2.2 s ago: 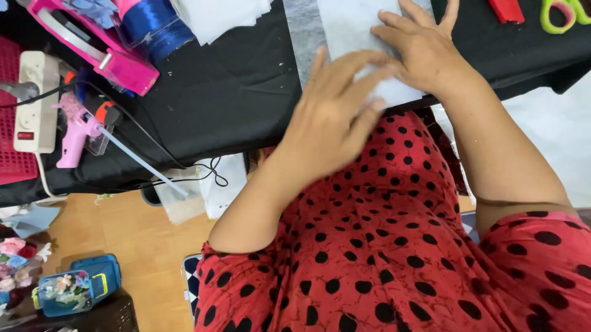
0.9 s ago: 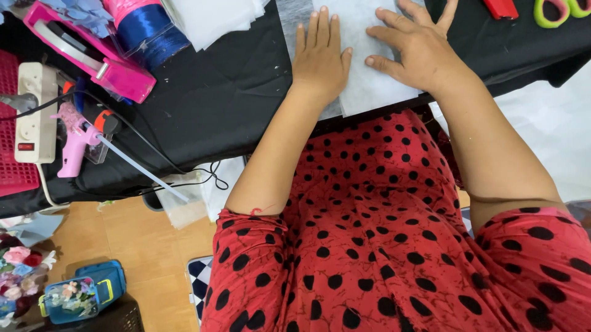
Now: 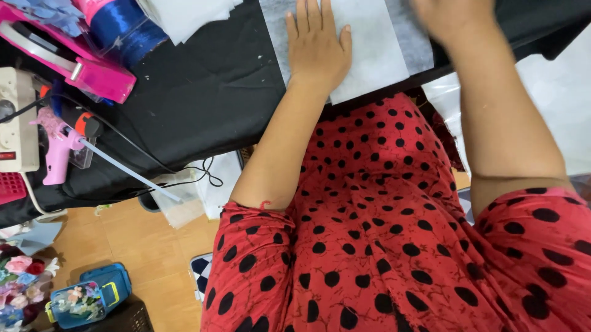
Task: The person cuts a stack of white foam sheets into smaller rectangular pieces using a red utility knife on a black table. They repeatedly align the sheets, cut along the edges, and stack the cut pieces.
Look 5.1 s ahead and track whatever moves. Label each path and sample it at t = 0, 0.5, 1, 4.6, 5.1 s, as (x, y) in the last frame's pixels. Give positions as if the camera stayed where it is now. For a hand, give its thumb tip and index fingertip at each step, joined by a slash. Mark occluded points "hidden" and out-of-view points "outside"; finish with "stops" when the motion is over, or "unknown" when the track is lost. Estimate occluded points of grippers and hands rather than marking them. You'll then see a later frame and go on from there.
red utility knife: outside outside (432, 132) (410, 85) (425, 82)

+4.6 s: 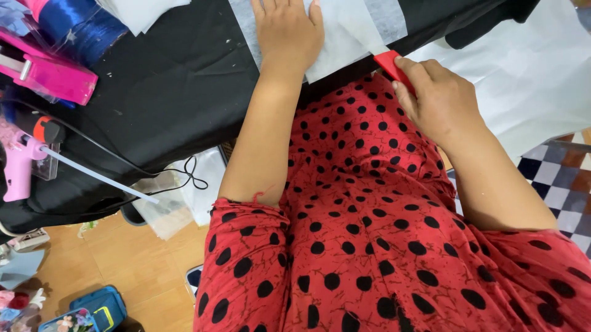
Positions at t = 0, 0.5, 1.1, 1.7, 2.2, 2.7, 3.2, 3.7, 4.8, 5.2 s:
red utility knife: (390, 65) (404, 61) (410, 53) (398, 39) (379, 32) (391, 33) (400, 16) outside outside outside
folded white foam sheet: (338, 33) (338, 35) (339, 34) (339, 32) (335, 32) (339, 32) (336, 25) (336, 20) (331, 17) (329, 15)
right hand: (399, 84)/(401, 60) (414, 80)/(419, 63) (419, 71)/(423, 53) (406, 60)/(411, 39) (387, 52)/(395, 33) (400, 48)/(406, 32) (411, 35)/(414, 13) (388, 19)/outside (383, 11)/outside outside

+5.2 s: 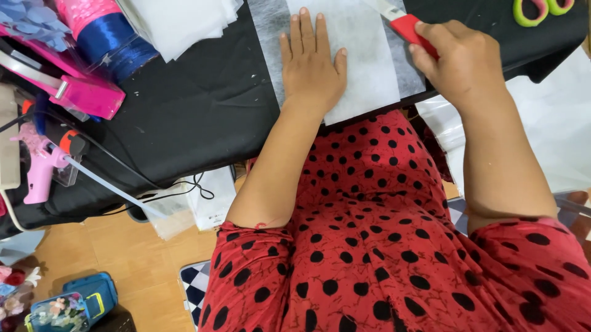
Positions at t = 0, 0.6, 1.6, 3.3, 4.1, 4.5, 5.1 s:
red utility knife: (406, 27) (394, 15) (392, 4) hidden outside stops
folded white foam sheet: (355, 55) (353, 54) (353, 52) (350, 48) (349, 76) (348, 53) (371, 53)
left hand: (341, 49)/(318, 15) (342, 50)/(319, 15) (342, 49)/(319, 15) (341, 48)/(317, 12) (304, 79)/(322, 19) (315, 67)/(295, 17) (352, 61)/(339, 15)
right hand: (414, 47)/(420, 27) (401, 36)/(407, 14) (401, 23)/(407, 2) (405, 35)/outside (386, 64)/(386, 70) (383, 29)/(392, 50) (404, 88)/(456, 11)

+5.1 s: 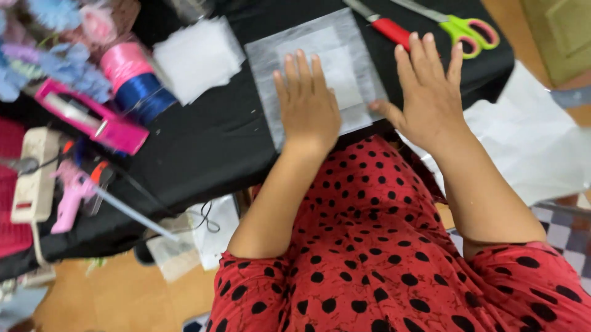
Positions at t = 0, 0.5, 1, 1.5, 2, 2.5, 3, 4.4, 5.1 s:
folded white foam sheet: (332, 81) (332, 81) (332, 81) (332, 81) (322, 80) (319, 80) (315, 89) (351, 71) (321, 79)
left hand: (331, 91)/(316, 57) (575, 107)/outside outside (443, 130)/(449, 84) (303, 125)/(292, 101) (277, 122)/(264, 97) (280, 113)/(260, 90) (324, 101)/(316, 82) (285, 101)/(276, 83)
right hand: (370, 102)/(401, 46) outside outside (450, 145)/(493, 82) (340, 111)/(334, 101) (336, 97)/(327, 89) (351, 69)/(356, 49) (350, 89)/(358, 63) (342, 62)/(343, 53)

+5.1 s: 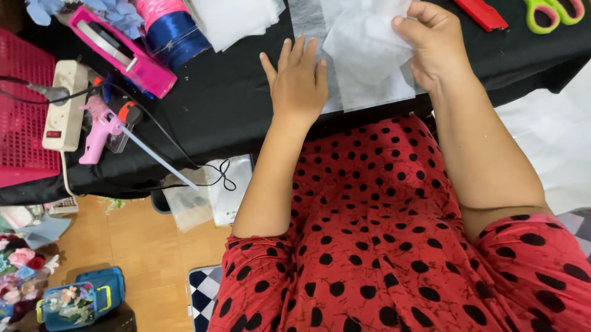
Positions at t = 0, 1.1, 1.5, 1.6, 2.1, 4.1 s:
left hand: (322, 61)/(314, 40) (363, 80)/(347, 82) (353, 79)/(345, 73) (350, 80)/(344, 73) (345, 76)/(343, 69) (367, 51)/(356, 25)
right hand: (393, 21)/(396, 11) (362, 66)/(366, 20) (358, 76)/(358, 31) (360, 77)/(359, 33) (361, 79)/(357, 39) unknown

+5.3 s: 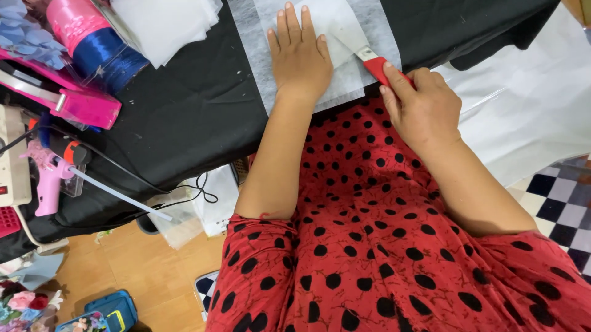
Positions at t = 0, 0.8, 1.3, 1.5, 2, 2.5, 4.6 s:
red utility knife: (378, 68) (380, 55) (373, 53) (380, 44) (369, 39) (378, 29) hidden
left hand: (320, 37)/(302, 8) (318, 36)/(301, 7) (318, 36)/(301, 7) (318, 36)/(301, 7) (318, 35)/(300, 6) (318, 36)/(300, 6) (319, 28)/outside
right hand: (387, 85)/(387, 66) (388, 72)/(390, 53) (383, 68)/(384, 50) (387, 59)/(388, 42) (375, 52)/(375, 36) (385, 44)/(386, 27) (359, 40)/outside

